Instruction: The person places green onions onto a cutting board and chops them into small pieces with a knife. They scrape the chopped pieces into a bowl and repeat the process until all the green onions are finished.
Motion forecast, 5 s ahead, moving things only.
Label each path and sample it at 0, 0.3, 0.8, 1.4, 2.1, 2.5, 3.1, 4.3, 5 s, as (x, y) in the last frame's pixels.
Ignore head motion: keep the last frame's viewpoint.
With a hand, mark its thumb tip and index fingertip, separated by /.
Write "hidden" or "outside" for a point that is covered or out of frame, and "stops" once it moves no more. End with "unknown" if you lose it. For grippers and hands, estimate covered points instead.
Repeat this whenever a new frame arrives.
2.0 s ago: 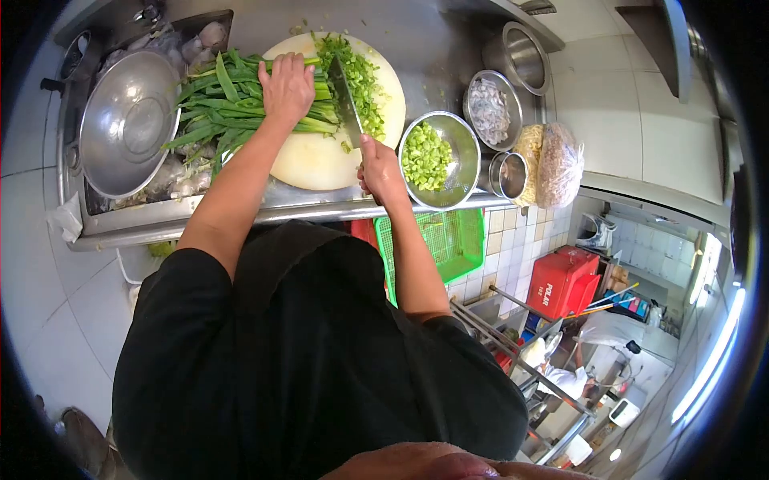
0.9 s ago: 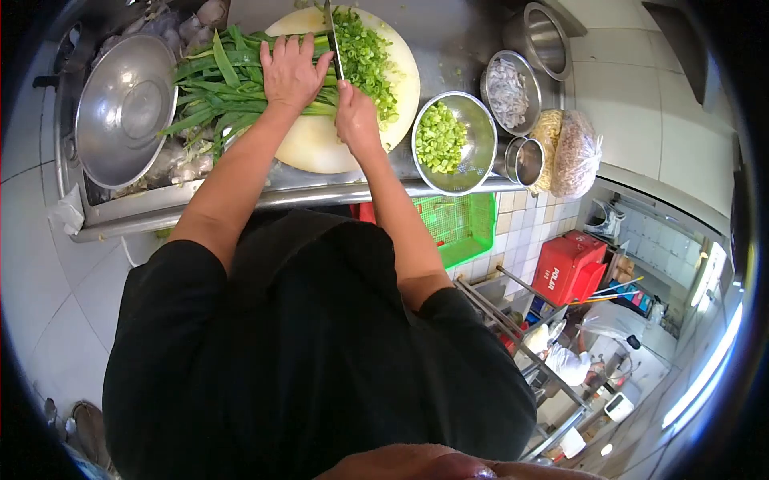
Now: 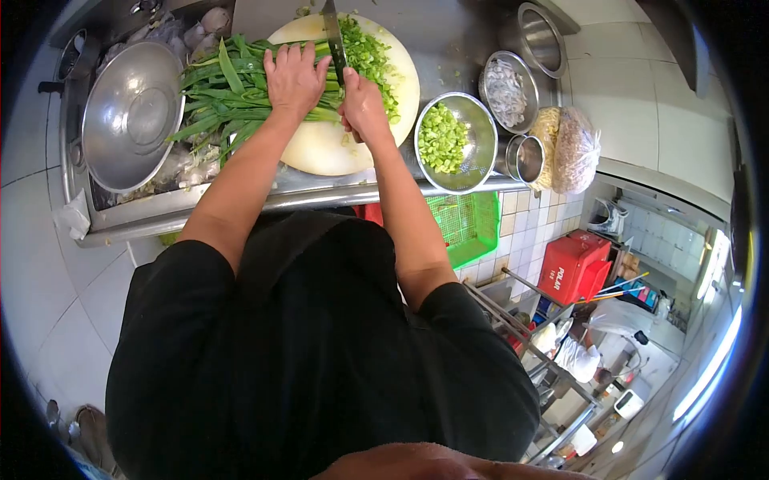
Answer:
steel cleaver with wooden handle: (335, 41) (344, 85) (334, 30) (324, 30) (384, 76) (373, 66) stops
bunch of green onions: (252, 90) (252, 90) (251, 92) (251, 89) (265, 87) (252, 96) (232, 119) (254, 114) (250, 120)
left hand: (325, 59)/(308, 41) (325, 57)/(310, 41) (322, 56)/(309, 42) (321, 55)/(309, 42) (334, 43)/(297, 36) (294, 123)/(297, 56) (276, 149)/(276, 85) (239, 19)/(232, 26) (287, 92)/(269, 41)
right hand: (348, 70)/(340, 93) (359, 133)/(349, 145) (351, 63)/(341, 86) (337, 71)/(332, 92) (392, 118)/(392, 122) (341, 122)/(362, 77) (316, 123)/(309, 98) (305, 108)/(293, 87) (304, 111)/(292, 77)

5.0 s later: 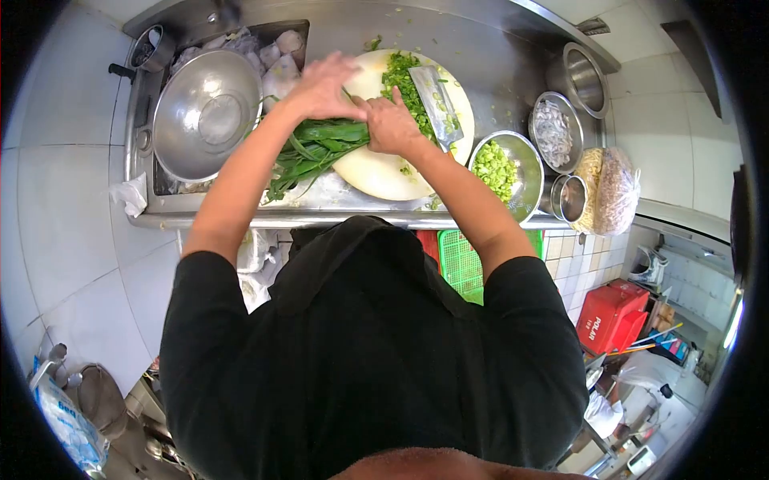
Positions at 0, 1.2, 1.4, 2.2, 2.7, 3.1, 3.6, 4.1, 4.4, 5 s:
steel cleaver with wooden handle: (436, 106) (436, 106) (437, 102) (399, 104) (400, 111) (389, 85) (383, 85) (394, 114) (381, 75) (383, 86)
bunch of green onions: (322, 137) (317, 122) stops
left hand: (358, 116)/(344, 68) (378, 100)/(365, 80) (377, 98)/(365, 83) stops
right hand: (371, 136)/(362, 103) (397, 115)/(409, 86) (433, 153)/(445, 139) (404, 144)/(408, 145) (417, 157)/(414, 159) (406, 119)/(403, 131) (397, 122)/(395, 130) (411, 157)/(408, 162) (400, 105)/(399, 119) (399, 124)/(396, 138)

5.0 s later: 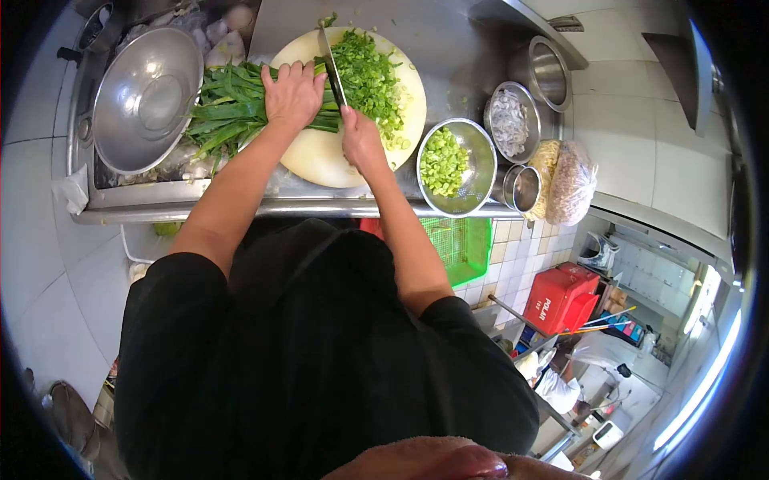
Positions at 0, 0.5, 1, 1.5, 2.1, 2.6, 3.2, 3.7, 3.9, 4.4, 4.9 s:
steel cleaver with wooden handle: (332, 67) (352, 100) (326, 72) (336, 101) (356, 118) (330, 97) (316, 82) (324, 102) (307, 65) (317, 87) (318, 84)
left hand: (321, 75)/(309, 63) (317, 74)/(308, 60) (318, 76)/(308, 63) (317, 73)/(306, 61) (310, 76)/(299, 69) (304, 75)/(294, 64) stops
right hand: (346, 108)/(342, 122) (370, 148)/(364, 155) (339, 114)/(337, 121) (356, 147)/(353, 152) (377, 151)/(369, 173) (357, 143)/(348, 160) (333, 122)/(333, 124) (349, 147)/(346, 150) (326, 105)/(326, 114) (337, 132)/(337, 137) (345, 128)/(343, 140)

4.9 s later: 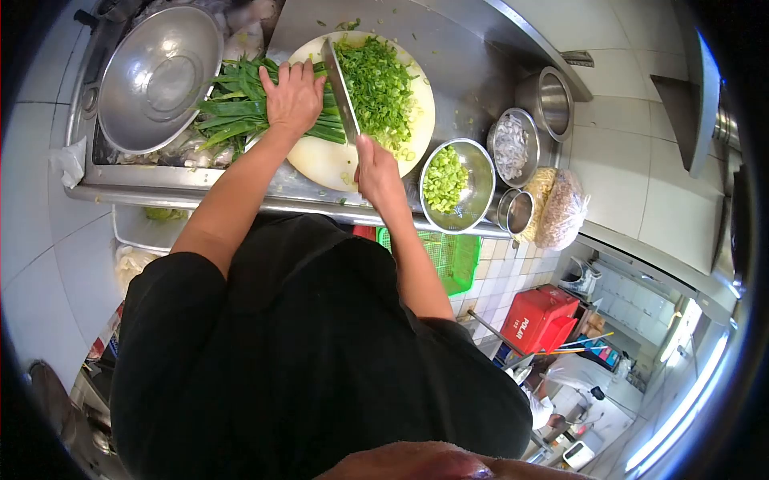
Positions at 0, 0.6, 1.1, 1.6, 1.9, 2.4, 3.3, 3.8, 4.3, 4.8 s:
steel cleaver with wooden handle: (340, 90) (354, 82) (336, 83) (340, 110) (338, 70) (330, 57) (339, 75) (328, 54) (352, 100) (335, 101)
right hand: (361, 137)/(355, 148) (376, 112)/(369, 144) (349, 122)/(345, 138) (351, 151)/(345, 159) (354, 105)/(344, 126) (343, 91)/(336, 113) (353, 121)/(345, 136) (336, 97)/(329, 113) (370, 138)/(360, 166) (348, 152)/(342, 156)

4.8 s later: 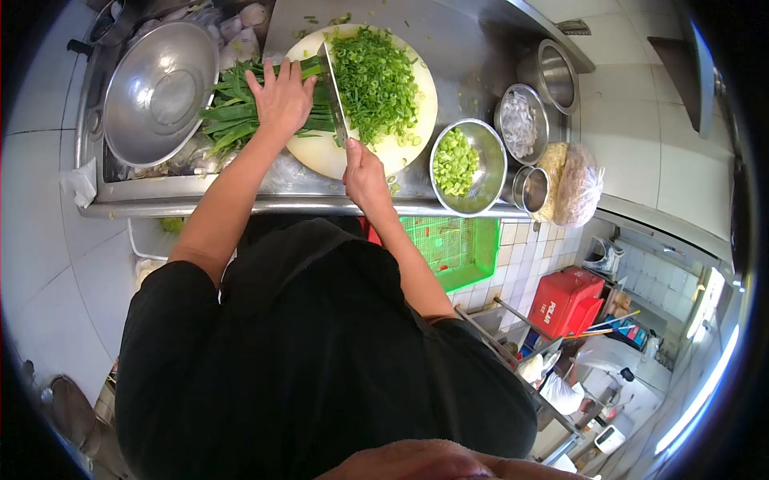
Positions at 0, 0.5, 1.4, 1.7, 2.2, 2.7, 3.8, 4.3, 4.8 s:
steel cleaver with wooden handle: (333, 94) (321, 52) (333, 104) (311, 42) (318, 74) (352, 81) (343, 101) (375, 77) (375, 77)
left hand: (308, 78)/(292, 61) (312, 78)/(301, 63) (309, 77)/(298, 62) (309, 78)/(299, 63) (309, 81)/(297, 64) (308, 75)/(295, 61) (303, 75)/(292, 61) (310, 88)/(300, 72) (296, 138)/(292, 92)
right hand: (351, 141)/(347, 147) (338, 87)/(332, 99) (351, 149)/(348, 153) (324, 78)/(324, 91) (329, 116)/(328, 126) (374, 113)/(364, 141) (370, 138)/(362, 149) (324, 133)/(317, 72) (310, 138)/(302, 94)

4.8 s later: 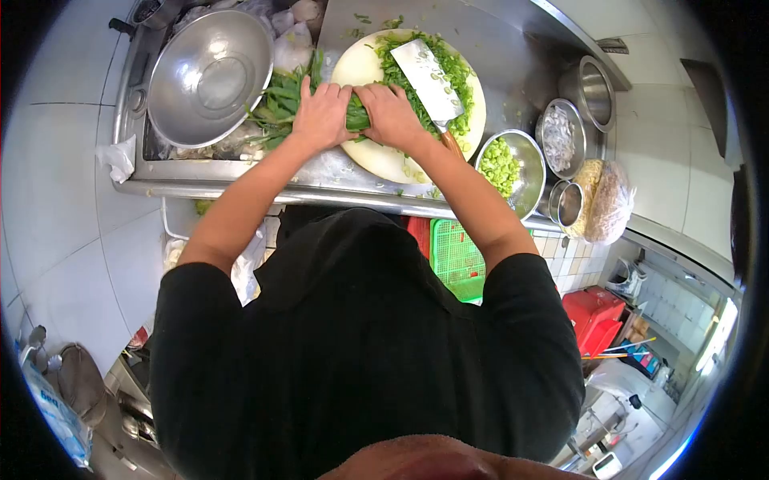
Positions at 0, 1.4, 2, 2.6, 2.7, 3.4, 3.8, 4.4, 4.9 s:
steel cleaver with wooden handle: (428, 83) (428, 83) (428, 83) (428, 83) (428, 83) (428, 83) (410, 78) (392, 96) (390, 84)
left hand: (349, 133)/(348, 88) (341, 111)/(324, 66) (370, 88)/(368, 69) (373, 87)/(361, 71) stops
right hand: (363, 135)/(358, 91) (365, 99)/(362, 87) (411, 114)/(418, 85) (392, 146)/(401, 144) (363, 191)/(368, 187) (447, 151)/(457, 139) (411, 143)/(426, 119) (416, 140)/(409, 144) (413, 133)/(407, 135)

